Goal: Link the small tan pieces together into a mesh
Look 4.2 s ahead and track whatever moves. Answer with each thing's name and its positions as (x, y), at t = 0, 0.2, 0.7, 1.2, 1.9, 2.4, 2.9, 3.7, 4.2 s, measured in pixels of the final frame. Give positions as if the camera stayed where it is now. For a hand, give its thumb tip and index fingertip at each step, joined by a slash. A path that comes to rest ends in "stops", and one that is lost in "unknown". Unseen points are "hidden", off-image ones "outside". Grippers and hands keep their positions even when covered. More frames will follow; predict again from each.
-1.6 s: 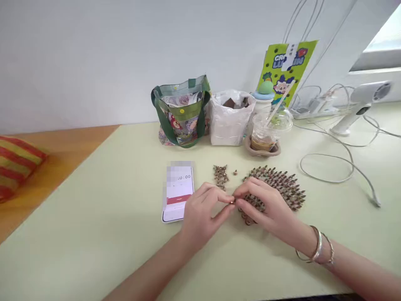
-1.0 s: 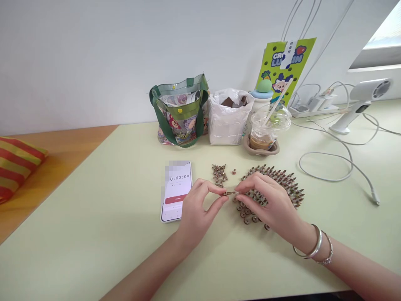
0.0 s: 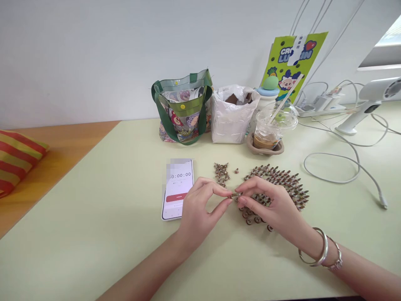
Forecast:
small tan wooden piece: (235, 196) (235, 198) (236, 202) (237, 200) (236, 201) (238, 203) (236, 204) (240, 213) (230, 194)
left hand: (229, 198)/(229, 199) (232, 200)/(230, 201) (235, 204)/(231, 206) (234, 202)/(232, 204) (234, 202)/(230, 207) (236, 205)/(232, 210) (238, 206)/(229, 211) (243, 215)/(230, 219) (228, 196)/(227, 195)
right hand: (240, 199)/(238, 195) (238, 200)/(237, 198) (238, 200)/(240, 208) (239, 201)/(236, 200) (240, 202)/(238, 204) (237, 202)/(237, 204) (238, 206)/(238, 207) (237, 211)/(245, 218) (245, 193)/(241, 185)

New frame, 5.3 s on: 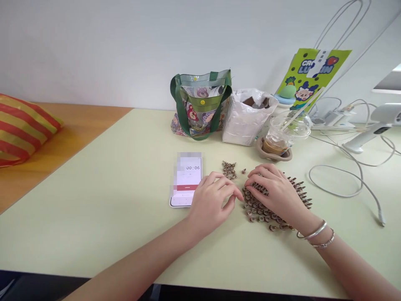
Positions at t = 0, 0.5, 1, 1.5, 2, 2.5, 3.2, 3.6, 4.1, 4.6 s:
small tan wooden piece: (244, 171) (243, 172) (238, 189) (239, 191) (238, 193) (238, 193) (240, 196) (243, 194) (241, 192) (238, 187)
left hand: (233, 195)/(242, 201) (231, 194)/(241, 198) (240, 193)/(239, 187) (239, 191)/(235, 190) (240, 192)/(235, 193) (238, 190)/(235, 192) (239, 193)/(236, 196) (237, 192)/(238, 191) (240, 193)/(234, 190) (238, 189)/(232, 187)
right hand: (249, 187)/(249, 189) (246, 170)/(246, 171) (247, 192)/(246, 193) (245, 190)/(244, 192) (241, 194)/(241, 195) (242, 195)/(243, 194) (240, 198)/(241, 200) (242, 198)/(241, 195) (244, 196)/(243, 192) (246, 191)/(245, 186)

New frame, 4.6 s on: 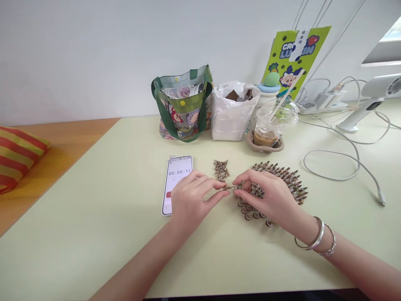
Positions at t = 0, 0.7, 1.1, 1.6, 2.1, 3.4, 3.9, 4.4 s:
small tan wooden piece: (229, 187) (230, 195) (230, 196) (231, 197) (230, 193) (232, 201) (232, 199) (236, 182)
left hand: (228, 190)/(222, 189) (230, 196)/(225, 200) (232, 198)/(225, 201) (232, 199)/(227, 203) (231, 196)/(227, 198) (234, 202)/(229, 208) (233, 201)/(228, 205) (232, 198)/(230, 199)
right hand: (238, 191)/(236, 185) (233, 199)/(236, 197) (234, 196)/(237, 198) (234, 197)/(240, 202) (236, 195)/(233, 194) (235, 204)/(238, 204) (236, 201)/(235, 199) (244, 181)/(241, 182)

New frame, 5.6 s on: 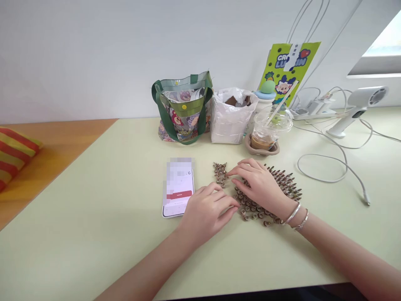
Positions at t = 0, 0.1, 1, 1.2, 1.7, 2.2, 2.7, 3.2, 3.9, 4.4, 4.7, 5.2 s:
small tan wooden piece: hidden (226, 176) (235, 194) (235, 195) (236, 197) (236, 197) (235, 193) (235, 195) (235, 193) (235, 199) (236, 200) (237, 196)
left hand: (235, 207)/(237, 208) (236, 209)/(237, 209) (231, 196)/(231, 193) (230, 196)/(231, 194) (231, 197)/(231, 198) (232, 197)/(227, 201) (230, 196)/(229, 197) (231, 196)/(227, 198) (228, 194)/(229, 196) (232, 200)/(230, 202) (233, 200)/(230, 203) (230, 198)/(229, 201)
right hand: (235, 180)/(230, 176) (231, 178)/(228, 176) (242, 194)/(241, 196) (240, 195)/(238, 193) (237, 198)/(236, 197) (237, 198)/(237, 198) (240, 195)/(235, 193) (239, 197)/(237, 195) (240, 196)/(239, 193) (238, 199)/(238, 202) (239, 197)/(241, 204) (240, 198)/(237, 197)

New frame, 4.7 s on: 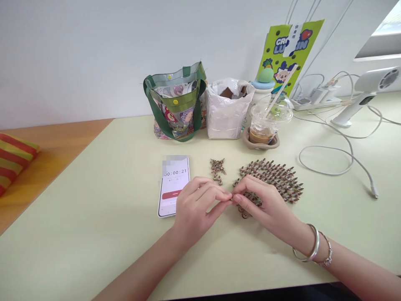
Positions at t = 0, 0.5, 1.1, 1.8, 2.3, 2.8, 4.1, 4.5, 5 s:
small tan wooden piece: hidden hidden hidden hidden hidden hidden hidden (218, 176) (228, 192)
left hand: (229, 199)/(226, 203) (226, 197)/(225, 201) (227, 197)/(227, 201) (228, 197)/(224, 202) (229, 199)/(226, 201) (229, 201)/(226, 204) (226, 202)/(230, 204) (222, 194)/(225, 197) (225, 194)/(224, 189)
right hand: (235, 196)/(238, 203) (236, 197)/(233, 196) (235, 200)/(233, 195) (237, 197)/(234, 197) (236, 199)/(234, 202) (236, 199)/(235, 200) (237, 170)/(239, 173) (220, 176)/(220, 178) (235, 191)/(232, 193)

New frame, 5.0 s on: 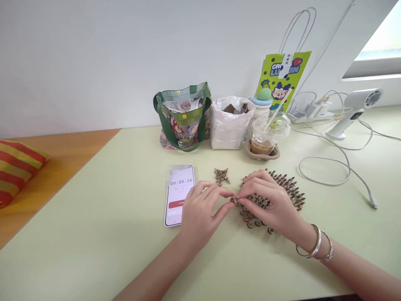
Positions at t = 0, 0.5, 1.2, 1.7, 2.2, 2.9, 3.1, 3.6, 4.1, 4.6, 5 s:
left hand: (232, 202)/(231, 197) (227, 200)/(228, 200) (231, 201)/(228, 204) (233, 203)/(227, 206) (226, 196)/(223, 198) (231, 200)/(227, 205) (232, 202)/(227, 209) (232, 203)/(229, 209) (232, 203)/(229, 208) (232, 201)/(229, 205) (227, 200)/(231, 193)
right hand: (241, 199)/(238, 201) (238, 204)/(234, 199) (237, 204)/(236, 202) (238, 204)/(236, 201) (243, 196)/(242, 193) (240, 202)/(238, 199) (238, 205)/(237, 204) (240, 203)/(237, 202) (240, 206)/(238, 202) (243, 201)/(240, 201) (244, 192)/(243, 192)

